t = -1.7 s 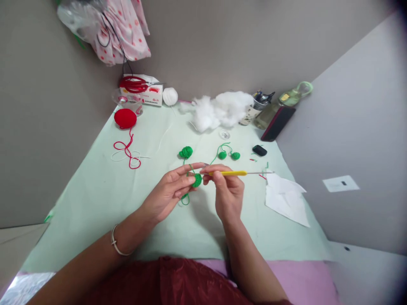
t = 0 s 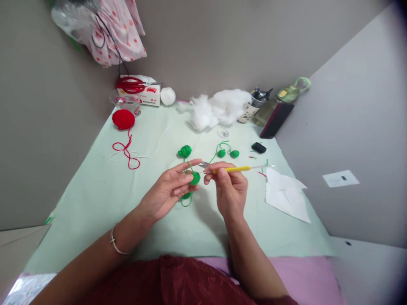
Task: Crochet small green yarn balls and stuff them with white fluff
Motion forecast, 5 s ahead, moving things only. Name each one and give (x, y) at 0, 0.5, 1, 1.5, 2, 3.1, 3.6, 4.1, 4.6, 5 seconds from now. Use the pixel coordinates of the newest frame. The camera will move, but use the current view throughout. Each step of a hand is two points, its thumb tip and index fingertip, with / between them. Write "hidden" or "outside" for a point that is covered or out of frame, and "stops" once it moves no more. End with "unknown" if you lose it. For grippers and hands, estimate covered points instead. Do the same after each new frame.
yellow-handled crochet hook: (234, 169) (233, 168) (230, 175) (233, 169) (224, 176) (232, 171) (237, 171) (229, 165) (228, 187) (209, 212)
small green yarn ball with tail: (186, 195) hidden hidden hidden hidden hidden hidden hidden (156, 173) hidden
right hand: (219, 169)/(207, 171) (219, 167)/(209, 171) (209, 172)/(200, 173) (217, 168)/(208, 170) (203, 173)/(198, 173) (214, 169)/(205, 170) (217, 169)/(208, 168) (219, 164)/(210, 170) (207, 181)/(197, 180) (198, 188)/(187, 184)

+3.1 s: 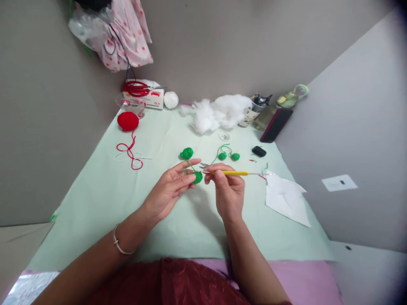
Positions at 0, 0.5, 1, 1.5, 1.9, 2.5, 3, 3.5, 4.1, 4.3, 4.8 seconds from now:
yellow-handled crochet hook: (234, 173) (239, 172) (232, 167) (230, 188) (212, 212) (228, 193) (231, 181) (237, 171) (236, 178) (228, 186) (228, 178)
right hand: (217, 170)/(209, 171) (220, 170)/(211, 170) (221, 166)/(213, 171) (210, 182)/(201, 181) (201, 188)/(191, 184) (206, 182)/(199, 179) (212, 176)/(205, 175) (225, 171)/(214, 176) (219, 174)/(209, 176) (205, 180)/(196, 176) (211, 174)/(204, 175)

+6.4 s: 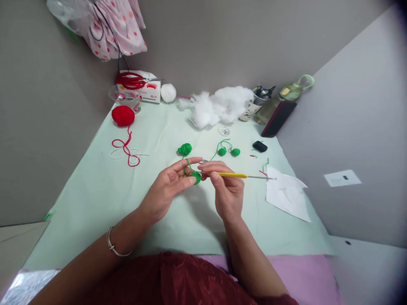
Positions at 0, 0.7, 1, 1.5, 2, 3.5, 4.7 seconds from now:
yellow-handled crochet hook: (232, 175) (231, 177) (234, 166) (205, 207) (227, 185) (233, 171) (227, 174)
small green yarn ball with tail: hidden hidden hidden hidden (185, 189) (179, 183) hidden
right hand: (213, 172)/(204, 174) (211, 171)/(203, 173) (222, 165)/(212, 170) (198, 185)/(187, 182) (202, 177)/(194, 173) (215, 172)/(205, 177) (207, 173)/(200, 175)

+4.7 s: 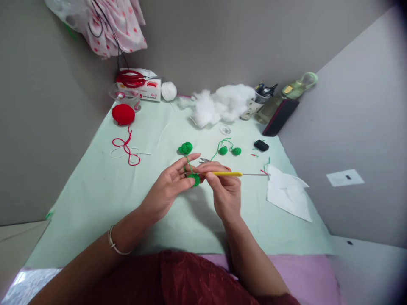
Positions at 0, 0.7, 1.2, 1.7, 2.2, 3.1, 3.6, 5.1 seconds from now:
yellow-handled crochet hook: (228, 174) (228, 169) (231, 164) (228, 199) (235, 171) (215, 208) (210, 202) (216, 205)
small green yarn ball with tail: hidden hidden hidden (181, 181) hidden hidden (190, 188) hidden
left hand: (198, 180)/(200, 155) (200, 182)/(204, 162) (199, 179)/(201, 159) (198, 179)/(196, 157) (199, 179)/(203, 159) stops
right hand: (208, 173)/(200, 175) (213, 170)/(206, 173) (221, 164)/(212, 169) (203, 184)/(191, 181) (219, 170)/(209, 171) (204, 183)/(195, 178) (199, 181)/(192, 175) (205, 183)/(195, 180)

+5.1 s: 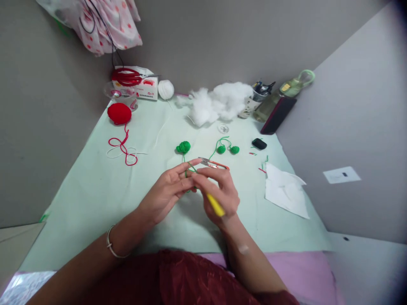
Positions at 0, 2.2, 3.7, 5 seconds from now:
yellow-handled crochet hook: (216, 205) hidden (237, 100) (266, 95)
small green crochet piece: (191, 175) hidden (214, 117) (207, 119)

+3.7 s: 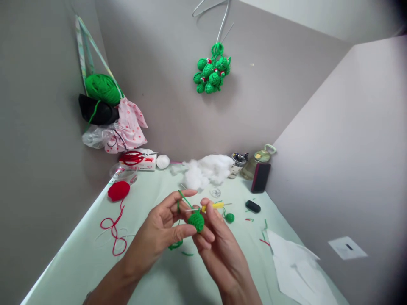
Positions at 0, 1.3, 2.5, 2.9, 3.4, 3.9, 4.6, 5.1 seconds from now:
yellow-handled crochet hook: (212, 207) (232, 204) (231, 205) (225, 208) (227, 202) (228, 233) (215, 242) (229, 206)
small green crochet piece: (196, 221) (192, 218) (192, 220) (194, 219) (195, 215) (190, 213) (193, 216) (196, 218)
left hand: (197, 224)/(195, 194) (191, 214)/(192, 194) (195, 217)/(200, 196) (199, 217)/(195, 188) (192, 211)/(190, 185) (193, 212)/(187, 184) (196, 212)/(196, 191) (198, 218)/(198, 193)
right hand: (211, 202)/(202, 204) (219, 202)/(208, 209) (216, 204)/(208, 208) (208, 206)/(200, 206) (214, 201)/(207, 205) (203, 221)/(191, 218) (200, 217)/(189, 212) (211, 204)/(202, 206)

